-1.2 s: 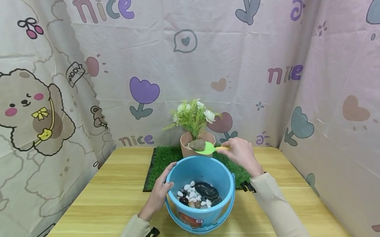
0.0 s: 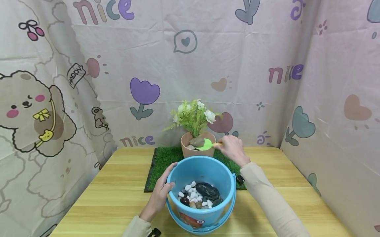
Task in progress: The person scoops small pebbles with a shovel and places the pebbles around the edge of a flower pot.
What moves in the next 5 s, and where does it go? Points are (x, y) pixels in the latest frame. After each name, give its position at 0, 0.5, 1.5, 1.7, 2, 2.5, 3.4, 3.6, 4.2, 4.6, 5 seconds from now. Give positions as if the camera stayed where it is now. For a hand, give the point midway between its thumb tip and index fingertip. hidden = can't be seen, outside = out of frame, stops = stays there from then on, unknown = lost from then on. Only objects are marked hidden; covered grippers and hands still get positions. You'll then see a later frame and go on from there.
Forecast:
green toy shovel with yellow handle: (210, 145) (208, 144) (205, 145) (206, 146) (206, 149) (209, 159) (211, 159) (214, 165) (216, 181) (215, 188) (215, 194)
right hand: (212, 149) (209, 145) (207, 148) (208, 151) (211, 155) (215, 165) (217, 167) (220, 172) (222, 185) (225, 192) (224, 192)

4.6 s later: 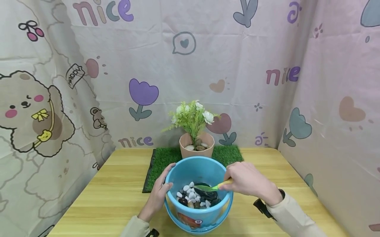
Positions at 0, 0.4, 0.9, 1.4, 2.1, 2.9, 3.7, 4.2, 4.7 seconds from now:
green toy shovel with yellow handle: (213, 188) (213, 194) (211, 194) (215, 181) (211, 195) (210, 186) (205, 177) (202, 175) (202, 173)
large black oval stone: (206, 192) (206, 192) (204, 185) (204, 188) (204, 185) (200, 178) (189, 177) (182, 176) (182, 175)
right hand: (223, 192) (221, 192) (218, 192) (223, 185) (213, 194) (216, 189) (212, 181) (208, 177) (207, 174)

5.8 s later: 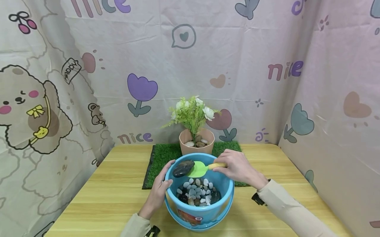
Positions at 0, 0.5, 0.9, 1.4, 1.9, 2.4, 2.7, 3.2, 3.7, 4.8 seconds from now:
green toy shovel with yellow handle: (205, 168) (208, 164) (211, 161) (211, 159) (214, 154) (214, 147) (212, 142) (207, 141) (204, 142) (208, 138)
large black oval stone: (183, 169) (188, 164) (191, 159) (191, 157) (194, 151) (196, 143) (197, 137) (194, 138) (194, 141) (192, 144)
right hand: (210, 170) (214, 166) (216, 163) (216, 161) (220, 156) (218, 149) (215, 144) (209, 144) (208, 147) (214, 138)

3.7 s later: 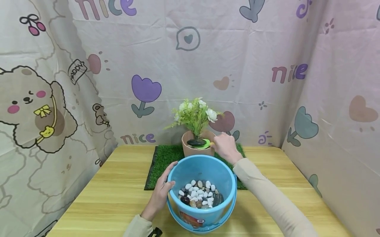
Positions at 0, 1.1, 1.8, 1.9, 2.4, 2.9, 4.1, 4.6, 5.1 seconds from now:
green toy shovel with yellow handle: (207, 144) (211, 140) (212, 138) (213, 139) (210, 141) (207, 141) (206, 137) (218, 139) (230, 145)
right hand: (211, 149) (217, 140) (217, 142) (218, 142) (216, 140) (213, 141) (213, 138) (225, 145) (237, 155)

